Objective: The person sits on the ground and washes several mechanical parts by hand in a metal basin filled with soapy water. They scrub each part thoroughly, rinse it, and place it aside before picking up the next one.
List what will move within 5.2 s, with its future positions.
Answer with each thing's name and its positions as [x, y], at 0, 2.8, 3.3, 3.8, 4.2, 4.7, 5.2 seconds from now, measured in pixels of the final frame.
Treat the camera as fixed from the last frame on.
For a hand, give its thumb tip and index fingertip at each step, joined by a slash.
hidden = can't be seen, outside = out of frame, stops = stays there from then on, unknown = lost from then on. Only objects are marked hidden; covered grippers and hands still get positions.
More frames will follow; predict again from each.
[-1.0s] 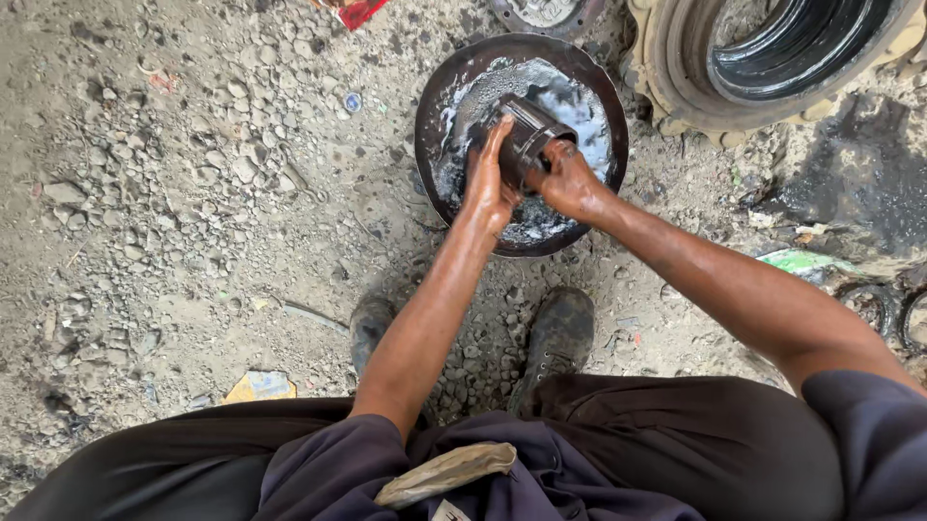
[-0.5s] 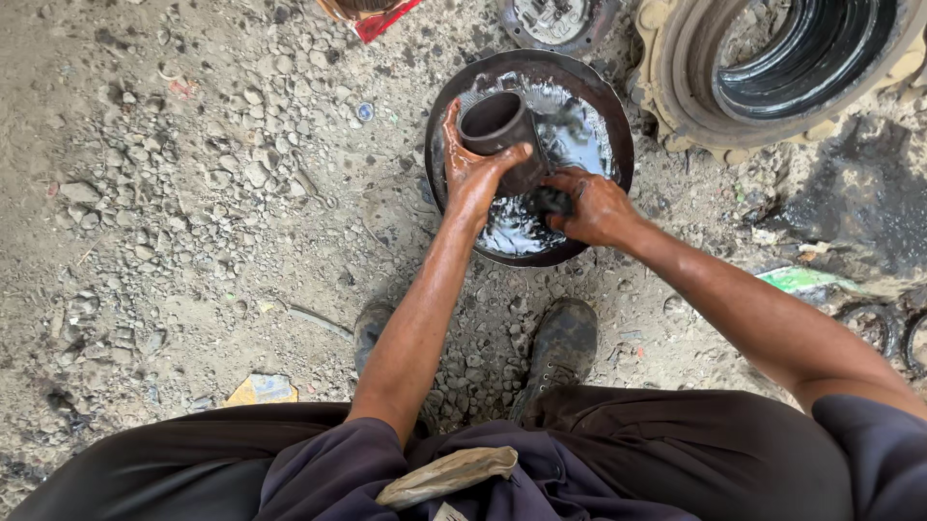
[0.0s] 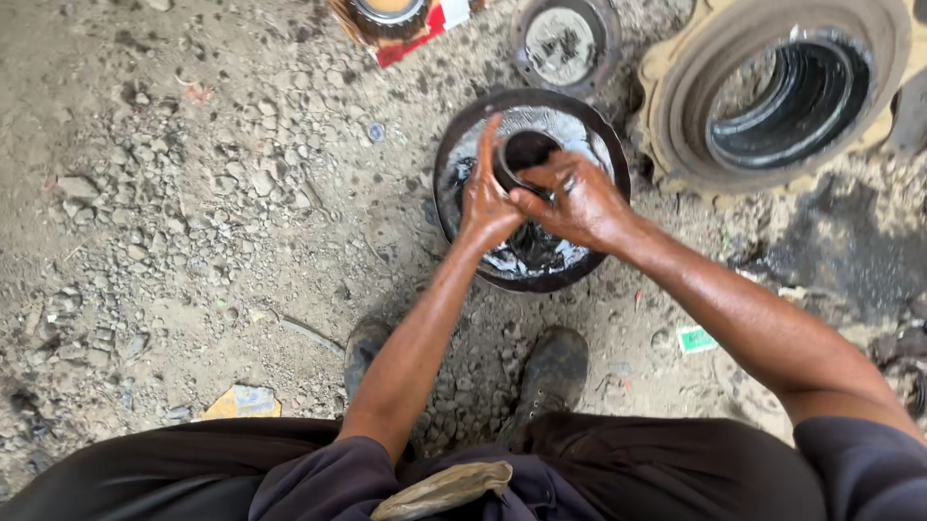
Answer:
dark metal cylindrical sleeve: [527, 162] hidden outside outside outside outside hidden
black wet rag: [556, 184] [532, 257] stops
handful of small dark bolts: hidden [565, 35] [566, 44] [568, 54] [575, 43] [580, 49] [572, 180]
left hand: [541, 195]/[492, 111] [547, 151]/[542, 131] [558, 35]/[563, 22] [557, 26]/[580, 6] [569, 44]/[581, 16] [576, 21]/[591, 15] [503, 161]/[495, 164]
right hand: [520, 198]/[525, 175] [606, 43]/[598, 19] [596, 49]/[595, 38] [581, 58]/[596, 33] [566, 49]/[589, 37] [598, 18]/[575, 19] [579, 147]/[570, 168]

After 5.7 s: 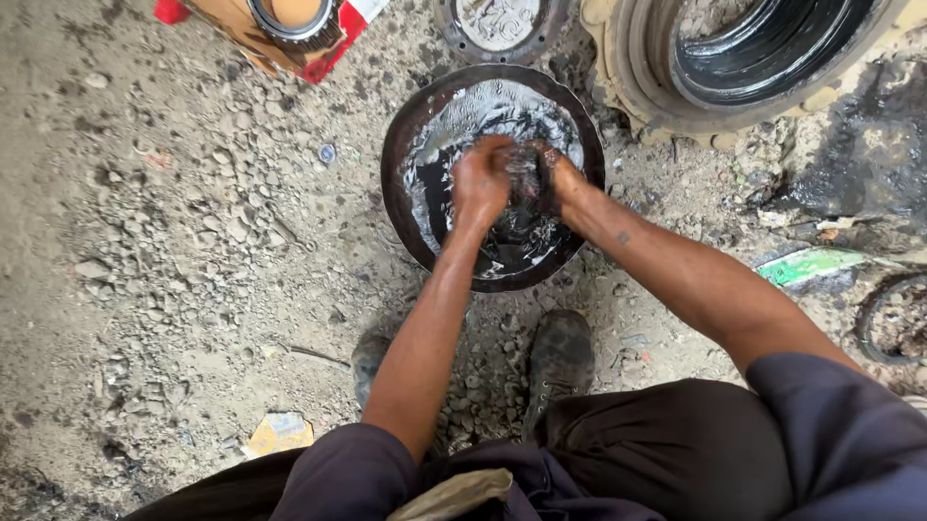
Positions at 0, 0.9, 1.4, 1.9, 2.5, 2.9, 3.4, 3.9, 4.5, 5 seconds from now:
handful of small dark bolts: [523, 171] hidden hidden hidden [503, 180] [477, 179] [482, 180] stops
left hand: [494, 157]/[506, 145] [510, 147]/[505, 127] [502, 150]/[505, 125] [497, 154]/[511, 145] [487, 164]/[504, 142] [461, 161]/[472, 153] [464, 150]/[479, 158] [467, 164]/[479, 155] [475, 164]/[490, 168] [478, 155]/[494, 173]
right hand: [532, 147]/[520, 158] [523, 166]/[516, 148] [510, 168]/[509, 134] [510, 153]/[513, 120] [529, 113]/[512, 94] [556, 109]/[546, 109] [506, 143]/[499, 151] [507, 142]/[499, 149] [516, 146]/[515, 145] [513, 219]/[519, 185]

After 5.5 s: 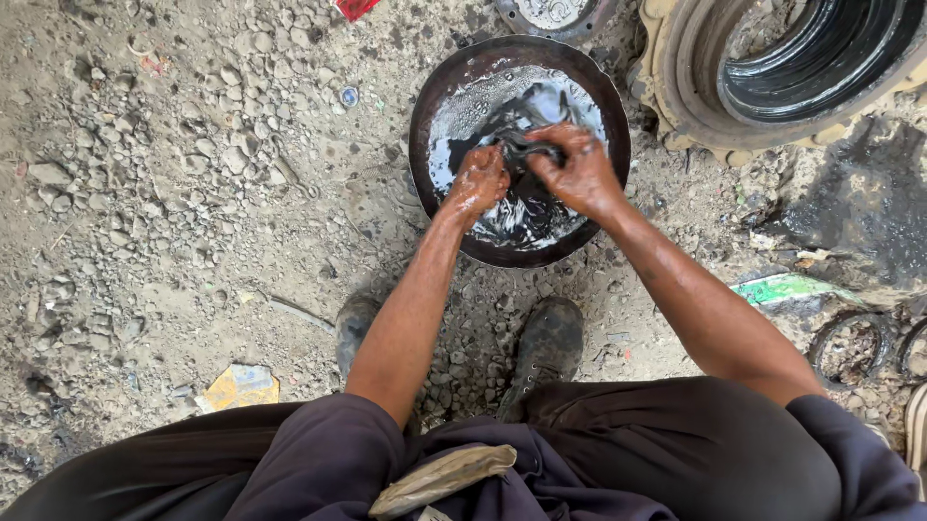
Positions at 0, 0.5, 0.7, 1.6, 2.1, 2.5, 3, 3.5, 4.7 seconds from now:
black wet rag: [530, 153] [519, 164] [524, 154] [543, 175] [502, 169] [520, 161] [528, 144] [523, 154] [553, 167]
handful of small dark bolts: hidden hidden hidden hidden [472, 131] outside outside hidden outside
left hand: [505, 140]/[503, 166] [513, 141]/[513, 162] [514, 137]/[514, 161] [484, 120]/[497, 142] [466, 92]/[488, 108] outside outside outside [460, 179]/[468, 176]
right hand: [535, 160]/[534, 138] [531, 175]/[536, 160] [531, 161]/[543, 141] [544, 167]/[546, 163] [515, 204]/[516, 151] [528, 214]/[512, 180] [527, 216]/[519, 185] [524, 205]/[515, 189] [557, 180]/[549, 168]

